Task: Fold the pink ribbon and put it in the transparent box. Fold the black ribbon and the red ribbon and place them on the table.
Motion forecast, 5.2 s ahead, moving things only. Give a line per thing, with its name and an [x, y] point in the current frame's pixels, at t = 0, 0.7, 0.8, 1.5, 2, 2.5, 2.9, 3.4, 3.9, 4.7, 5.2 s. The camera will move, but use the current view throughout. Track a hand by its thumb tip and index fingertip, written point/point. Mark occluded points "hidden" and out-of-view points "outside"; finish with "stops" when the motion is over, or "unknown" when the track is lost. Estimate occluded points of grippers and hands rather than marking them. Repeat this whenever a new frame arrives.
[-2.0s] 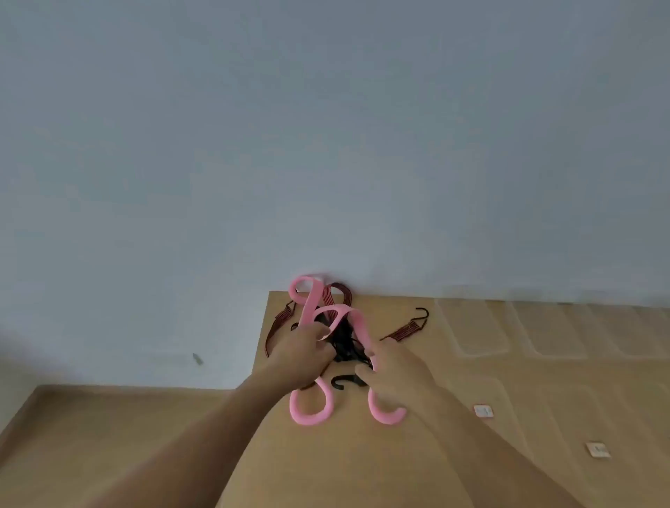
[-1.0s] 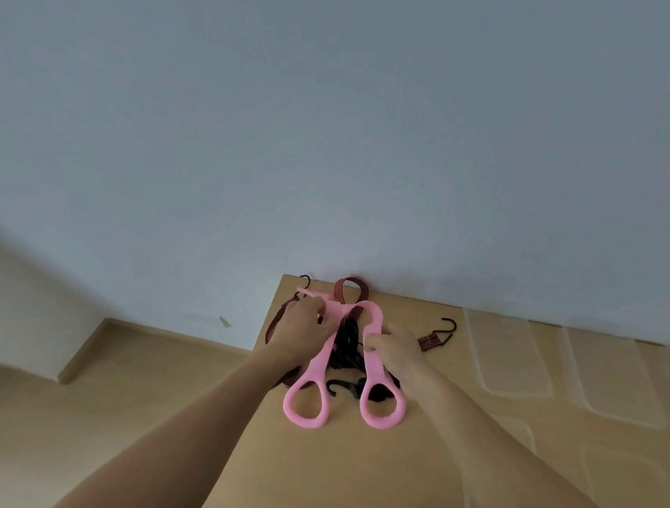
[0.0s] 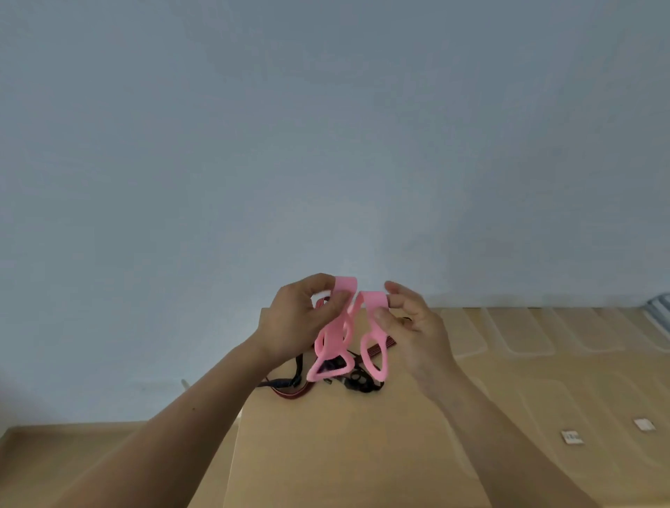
pink figure-eight resistance band: [335, 325] [327, 334] [332, 340] [439, 371] [480, 397] [475, 413] [466, 423] [464, 413] stops
pink figure-eight resistance band: [374, 330] [384, 352] [385, 363] [459, 378] [494, 398] [485, 412] [476, 420] [475, 409] stops
black strap with hooks: [345, 372] [345, 372] [345, 372] [345, 372] [345, 372] [345, 372] [345, 372] [345, 372] [345, 372] [330, 340] [360, 291]
left hand: [349, 289]/[351, 292] [341, 296]/[334, 321] [350, 295]/[333, 327] [459, 356]/[461, 326] [484, 368]/[468, 356] [477, 392]/[459, 375] [473, 403]/[451, 374] [467, 410]/[457, 396] [400, 373]/[397, 362] [330, 351]/[326, 314] [364, 303]/[354, 306]
right hand: [374, 310]/[369, 303] [391, 318]/[385, 315] [397, 320]/[391, 320] [464, 320]/[468, 323] [496, 396]/[490, 385] [487, 402]/[483, 410] [484, 416]/[480, 411] [484, 410]/[480, 405] [438, 380]/[431, 363] [353, 351]/[350, 352] [403, 280]/[392, 269]

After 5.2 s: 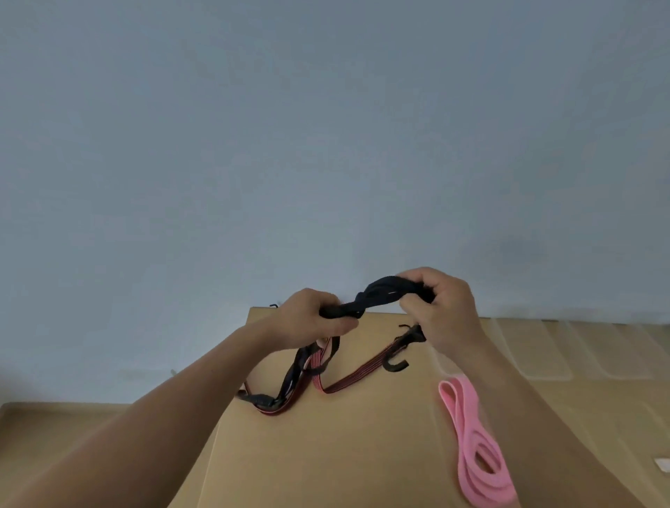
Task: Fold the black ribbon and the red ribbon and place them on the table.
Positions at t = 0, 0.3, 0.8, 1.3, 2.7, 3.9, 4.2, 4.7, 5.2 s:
black strap with hooks: [351, 309] [351, 263] [377, 290] [394, 297] [335, 339] [310, 316] [344, 305] [396, 281] [593, 339]
red striped strap with hooks: [322, 375] [322, 375] [322, 375] [322, 375] [322, 375] [356, 269] [386, 256] [453, 292] outside
left hand: [356, 321]/[344, 323] [361, 269]/[350, 272] [391, 323]/[396, 280] [418, 258]/[420, 262] [368, 348]/[363, 338] [329, 315]/[327, 311] [367, 313]/[360, 306] [427, 298]/[429, 294] outside
right hand: [403, 300]/[390, 288] [399, 320]/[388, 312] [413, 305]/[412, 293] [392, 341]/[405, 312] [337, 294]/[339, 298] [349, 273]/[347, 269] [373, 240]/[381, 230] [476, 270]/[516, 269] outside/[664, 404]

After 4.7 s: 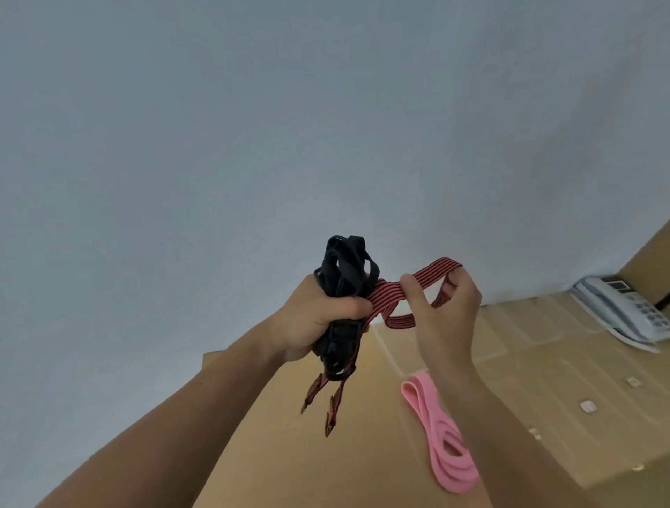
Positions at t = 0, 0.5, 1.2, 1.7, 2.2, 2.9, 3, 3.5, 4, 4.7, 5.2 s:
black strap with hooks: [342, 299] [537, 324] outside outside outside outside outside outside [581, 392] [585, 403] [583, 389]
red striped strap with hooks: [389, 299] [656, 386] outside outside outside outside outside outside outside outside outside
left hand: [369, 308]/[370, 305] [587, 341]/[566, 329] outside outside outside outside outside outside [619, 368]/[578, 374] [616, 360]/[573, 334] [663, 369]/[635, 356]
right hand: [406, 276]/[438, 269] [583, 350]/[556, 354] outside outside outside outside outside outside outside [649, 344]/[644, 349] [656, 357]/[644, 352]

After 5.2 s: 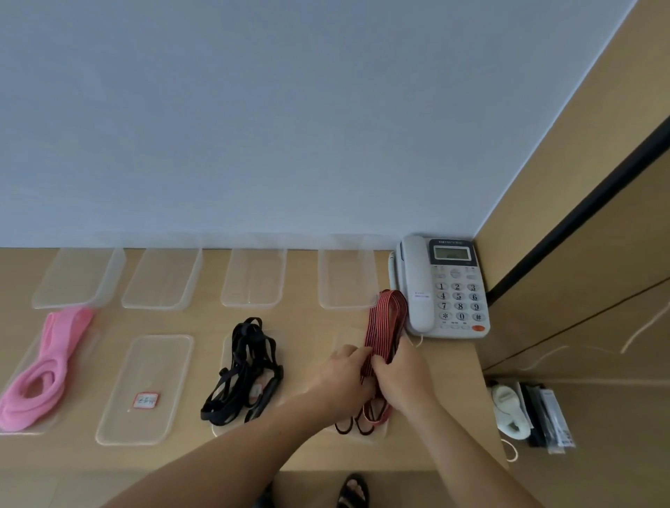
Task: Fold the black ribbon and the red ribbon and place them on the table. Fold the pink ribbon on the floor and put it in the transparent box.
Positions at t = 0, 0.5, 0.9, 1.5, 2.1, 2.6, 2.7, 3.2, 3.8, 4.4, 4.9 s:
left hand: [373, 374]/[372, 348] [360, 375]/[369, 351] [270, 368]/[276, 348] outside outside unknown
right hand: [374, 357]/[381, 346] [392, 362]/[401, 367] [308, 353]/[323, 337] outside unknown

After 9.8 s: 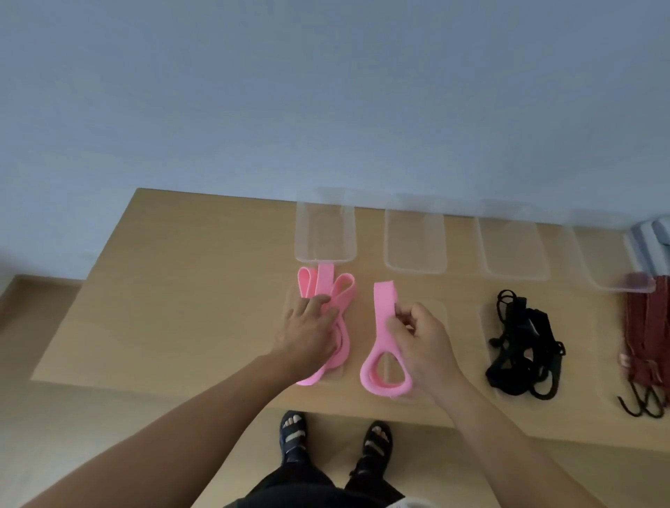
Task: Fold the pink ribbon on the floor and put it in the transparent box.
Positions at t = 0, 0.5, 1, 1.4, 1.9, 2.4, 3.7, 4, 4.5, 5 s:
pink figure-eight resistance band: [385, 339] [409, 343] [402, 337] [406, 317] [406, 317] hidden hidden hidden hidden hidden
left hand: [334, 325]/[339, 301] [383, 325]/[386, 304] [388, 341]/[389, 318] [328, 368]/[326, 337] outside outside outside outside outside outside
right hand: [391, 321]/[387, 315] [415, 321]/[417, 305] [417, 367]/[409, 340] [380, 363]/[378, 334] outside outside outside outside outside outside

